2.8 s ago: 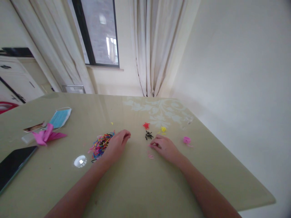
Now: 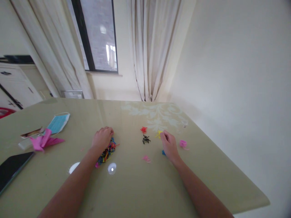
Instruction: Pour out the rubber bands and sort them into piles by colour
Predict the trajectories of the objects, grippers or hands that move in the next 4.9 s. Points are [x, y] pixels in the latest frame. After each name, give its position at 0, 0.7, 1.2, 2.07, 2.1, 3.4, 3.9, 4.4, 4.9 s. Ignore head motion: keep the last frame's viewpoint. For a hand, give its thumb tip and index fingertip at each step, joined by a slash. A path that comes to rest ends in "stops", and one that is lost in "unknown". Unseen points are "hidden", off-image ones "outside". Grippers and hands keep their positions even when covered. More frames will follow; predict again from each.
yellow rubber band: hidden [143, 147] [143, 147] [147, 146] [147, 145] [158, 134] hidden hidden hidden
blue rubber band: hidden hidden hidden hidden hidden [121, 138] [135, 144] [138, 146] [139, 148]
left hand: [111, 133]/[112, 135] [141, 146]/[140, 144] [143, 149]/[144, 147] [135, 143]/[136, 142] [133, 141]/[134, 140] [118, 137]/[120, 138] [133, 142]/[133, 142] [136, 147]/[138, 145] [137, 148]/[140, 146]
right hand: [161, 133]/[165, 140] [143, 149]/[143, 147] [146, 147]/[145, 148] [151, 146]/[149, 148] [152, 146]/[150, 147] [160, 132]/[158, 133] [139, 149]/[139, 144] [141, 147]/[137, 148] [139, 149]/[137, 148]

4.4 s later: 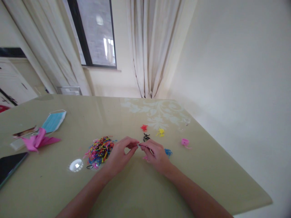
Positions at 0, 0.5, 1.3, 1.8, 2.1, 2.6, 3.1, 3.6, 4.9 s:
blue rubber band: [139, 146] [140, 148] [143, 149] [163, 143] [166, 149] hidden hidden hidden hidden
blue rubber band: hidden hidden hidden [134, 147] [136, 148] [142, 148] [144, 150] [144, 151] [145, 148]
left hand: [137, 146]/[139, 144] [138, 148]/[141, 145] [141, 149]/[141, 149] [131, 149]/[133, 148] [131, 147]/[131, 150] [139, 148]/[140, 149] [141, 151]/[143, 145] [142, 151]/[143, 151] [142, 150]/[144, 150]
right hand: [142, 147]/[138, 147] [140, 149]/[138, 148] [145, 153]/[144, 146] [163, 141]/[161, 143] [165, 148]/[168, 152] [153, 144]/[152, 145] [147, 151]/[144, 151] [147, 151]/[145, 152] [147, 149]/[144, 147]

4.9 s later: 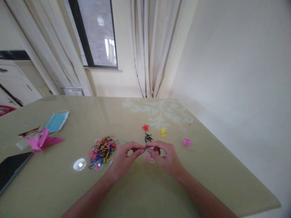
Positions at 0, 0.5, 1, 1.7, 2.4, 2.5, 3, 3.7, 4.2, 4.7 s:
blue rubber band: [146, 148] [146, 148] [146, 149] [168, 148] hidden hidden hidden hidden hidden hidden
blue rubber band: [126, 142] [126, 142] [126, 142] [126, 142] [129, 141] [131, 140] [145, 146] [145, 147] [157, 144] [165, 145]
left hand: [144, 150]/[145, 150] [143, 149]/[145, 150] [145, 147]/[143, 151] [119, 143]/[121, 142] [126, 141]/[127, 143] [128, 141]/[130, 142] [141, 147]/[143, 147] [123, 137]/[123, 138] [120, 140]/[122, 142] [118, 140]/[120, 142]
right hand: [148, 149]/[146, 147] [148, 149]/[145, 149] [149, 148]/[148, 151] [169, 147]/[168, 150] [155, 140]/[153, 143] [150, 143]/[148, 143] [146, 146]/[145, 144] [150, 145]/[148, 143] [158, 140]/[158, 145] [165, 144]/[166, 144]

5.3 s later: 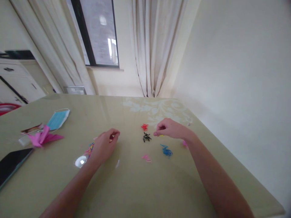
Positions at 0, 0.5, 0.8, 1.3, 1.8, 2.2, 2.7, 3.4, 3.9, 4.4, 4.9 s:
red rubber band: hidden [129, 139] [132, 140] [139, 138] [145, 135] [145, 123] [146, 125] hidden hidden hidden hidden
blue rubber band: hidden hidden hidden hidden hidden hidden hidden [130, 140] [140, 134] [148, 136] [159, 143]
left hand: [118, 134]/[119, 135] [129, 136]/[129, 136] [131, 138]/[132, 138] [125, 137]/[127, 135] [119, 140]/[120, 142] [118, 139]/[119, 141] [118, 139]/[119, 139] [131, 141]/[130, 140] [124, 142]/[126, 138] [121, 140]/[124, 141] [121, 140]/[126, 139]
right hand: [154, 134]/[160, 137] [131, 143]/[132, 139] [132, 143]/[135, 141] [140, 140]/[143, 141] [147, 136]/[151, 138] [148, 123]/[150, 127] [147, 125]/[148, 125] [130, 141]/[131, 143] [143, 128]/[144, 136] [149, 127]/[153, 137] [157, 139]/[161, 143]

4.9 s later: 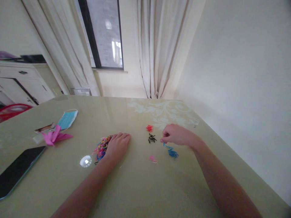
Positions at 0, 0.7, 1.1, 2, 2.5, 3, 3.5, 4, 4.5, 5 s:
yellow rubber band: hidden hidden hidden [139, 142] [142, 140] [156, 128] [167, 132] hidden hidden hidden
left hand: [126, 141]/[131, 140] [128, 139]/[130, 139] [126, 139]/[129, 141] [140, 142]/[139, 140] [135, 139]/[136, 138] [119, 140]/[119, 143] [119, 139]/[120, 144] [123, 131]/[124, 133] [137, 140]/[137, 140] [123, 130]/[123, 128]
right hand: [162, 140]/[167, 144] [165, 143]/[169, 143] [165, 141]/[167, 147] [141, 144]/[141, 141] [143, 141]/[142, 142] [159, 128]/[158, 132] [169, 133]/[169, 134] [157, 132]/[158, 136] [140, 141]/[140, 141] [142, 138]/[141, 140]

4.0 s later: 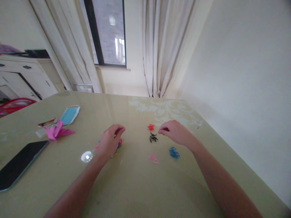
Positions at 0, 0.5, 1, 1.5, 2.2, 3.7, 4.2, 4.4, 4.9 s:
pink rubber band: hidden [141, 139] [142, 137] [144, 136] [150, 150] hidden hidden hidden hidden
red rubber band: hidden hidden hidden hidden hidden [148, 147] [147, 146] [149, 143] [161, 138]
left hand: [125, 129]/[125, 131] [138, 138]/[139, 139] [125, 129]/[124, 126] [126, 138]/[126, 139] [122, 136]/[125, 137] [143, 148]/[145, 139] [124, 139]/[125, 136] [123, 137]/[125, 138] [123, 135]/[125, 136]
right hand: [159, 132]/[160, 136] [142, 140]/[142, 140] [144, 137]/[143, 138] [148, 137]/[145, 136] [154, 151]/[151, 153] [150, 146]/[148, 148] [150, 147]/[147, 151] [152, 144]/[150, 146] [165, 141]/[161, 139]

